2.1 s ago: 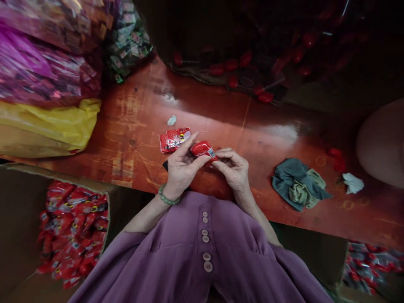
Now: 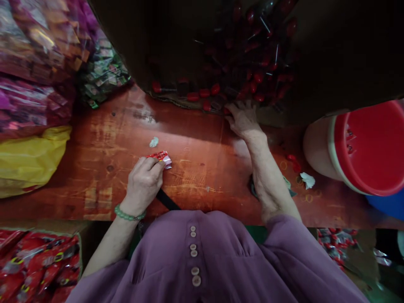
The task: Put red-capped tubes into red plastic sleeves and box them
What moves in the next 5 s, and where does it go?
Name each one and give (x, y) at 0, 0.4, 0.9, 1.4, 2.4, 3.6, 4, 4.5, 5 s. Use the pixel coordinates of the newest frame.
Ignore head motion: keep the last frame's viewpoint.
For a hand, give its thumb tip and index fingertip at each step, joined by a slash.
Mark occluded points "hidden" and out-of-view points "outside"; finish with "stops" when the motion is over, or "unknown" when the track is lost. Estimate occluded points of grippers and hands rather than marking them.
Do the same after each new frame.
red-capped tube: (232, 112) (217, 143) (204, 167) (193, 193) (195, 186) (183, 171) (183, 172) (137, 207) hidden
red plastic sleeve: hidden (161, 160) (162, 162) (174, 179) (185, 186) (167, 163) (172, 170) (127, 209) hidden
left hand: (162, 165)/(167, 164) (168, 167)/(167, 166) (164, 166)/(163, 168) (178, 188)/(178, 185) (186, 194)/(189, 188) (180, 172)/(179, 170) (185, 178)/(189, 172) (148, 208)/(153, 194) (78, 224)/(33, 212)
right hand: (224, 117)/(223, 106) (216, 135)/(213, 130) (205, 169)/(203, 158) (195, 190)/(185, 176) (191, 183)/(184, 182) (184, 180)/(182, 169) (186, 181)/(191, 172) (157, 220)/(167, 193) (172, 168)/(165, 168)

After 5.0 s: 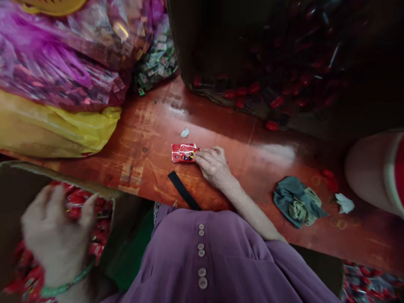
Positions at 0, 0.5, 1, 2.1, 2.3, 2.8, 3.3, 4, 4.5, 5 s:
red-capped tube: (224, 93) (224, 93) (226, 91) (236, 149) (230, 159) (219, 165) (218, 173) (213, 181) (233, 170) (228, 167)
red plastic sleeve: hidden (193, 149) (193, 148) (200, 158) (205, 162) (203, 166) (202, 174) (204, 177) (222, 157) (218, 157)
red plastic sleeve: hidden hidden hidden hidden hidden hidden hidden hidden (207, 177) (190, 152)
left hand: (118, 188)/(94, 169) (188, 156)/(195, 152) (192, 153)/(195, 152) (202, 165)/(199, 164) (205, 169)/(202, 167) (204, 168)/(203, 167) (209, 177)/(211, 178) (204, 177)/(207, 171) (206, 177)/(205, 163) (191, 157)/(184, 144)
right hand: (198, 159)/(191, 157) (202, 152)/(200, 148) (215, 102)/(222, 86) (238, 150)/(243, 137) (233, 161)/(237, 148) (223, 168)/(221, 163) (219, 176)/(221, 172) (219, 183)/(212, 175) (237, 170)/(234, 162) (233, 170)/(230, 160)

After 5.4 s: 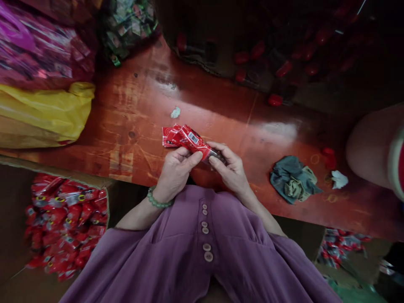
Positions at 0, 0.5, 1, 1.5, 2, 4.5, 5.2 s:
red-capped tube: (209, 152) (207, 145) (212, 141) (211, 144) (210, 145) hidden hidden
red plastic sleeve: (194, 141) (195, 133) (198, 129) (194, 130) (193, 126) hidden hidden
red plastic sleeve: (173, 136) (173, 136) (173, 136) (173, 136) (173, 136) (194, 163) (201, 162)
left hand: (205, 152)/(206, 149) (203, 140)/(208, 148) (210, 138)/(210, 144) (206, 136)/(203, 137) (212, 136)/(207, 138) unknown
right hand: (209, 158)/(206, 145) (209, 150)/(206, 139) (213, 145)/(210, 133) (208, 154)/(209, 139) (207, 154)/(207, 140) (196, 153)/(199, 152) (206, 153)/(202, 158)

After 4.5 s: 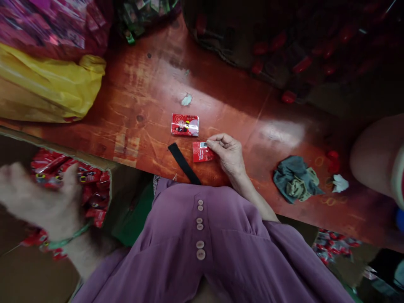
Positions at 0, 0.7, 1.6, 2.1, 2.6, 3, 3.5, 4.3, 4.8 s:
red plastic sleeve: (203, 151) (211, 149) (218, 124) (209, 124) (214, 141) (215, 148) (214, 151) (212, 147) (214, 128)
red-capped tube: hidden hidden hidden (266, 97) (239, 138) (232, 149) (227, 152) (228, 150) (222, 136)
right hand: (205, 141)/(208, 141) (215, 142)/(211, 147) (259, 52)/(284, 44) (251, 89)/(244, 89) (255, 136)/(239, 133) (238, 147)/(225, 147) (227, 152)/(218, 155) (227, 153)/(216, 147) (231, 131)/(222, 131)

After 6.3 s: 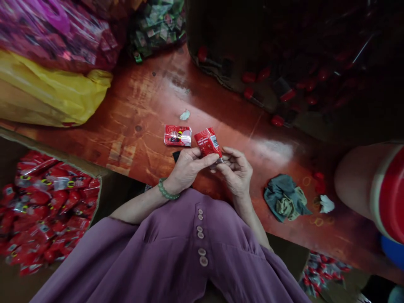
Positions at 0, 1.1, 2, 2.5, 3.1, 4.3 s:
red-capped tube: (254, 97) (254, 97) (254, 98) (231, 136) (207, 166) (204, 145)
red plastic sleeve: hidden hidden (181, 135) (180, 134) (188, 152) (193, 139)
right hand: (217, 164)/(221, 151) (185, 145)/(178, 142) (246, 99)/(248, 90) (225, 138)/(228, 125) (205, 157)/(198, 145) (210, 144)/(205, 139)

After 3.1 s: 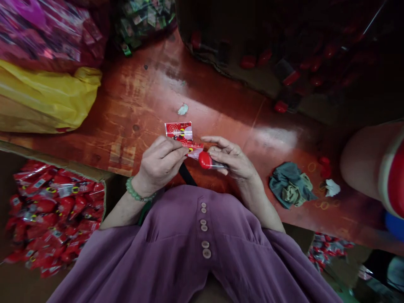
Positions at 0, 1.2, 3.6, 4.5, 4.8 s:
red-capped tube: (212, 162) (206, 138) hidden hidden hidden
red plastic sleeve: (190, 148) (194, 135) hidden hidden hidden
red-capped tube: (248, 61) (248, 61) (248, 61) (247, 57) (234, 77)
left hand: (186, 152)/(190, 154) (190, 150)/(173, 119) (95, 178)/(44, 157) (183, 137)/(183, 133) (179, 131)/(181, 132)
right hand: (208, 152)/(200, 140) (212, 138)/(206, 133) (188, 139)/(181, 136) (246, 55)/(237, 49) (227, 82)/(226, 67)

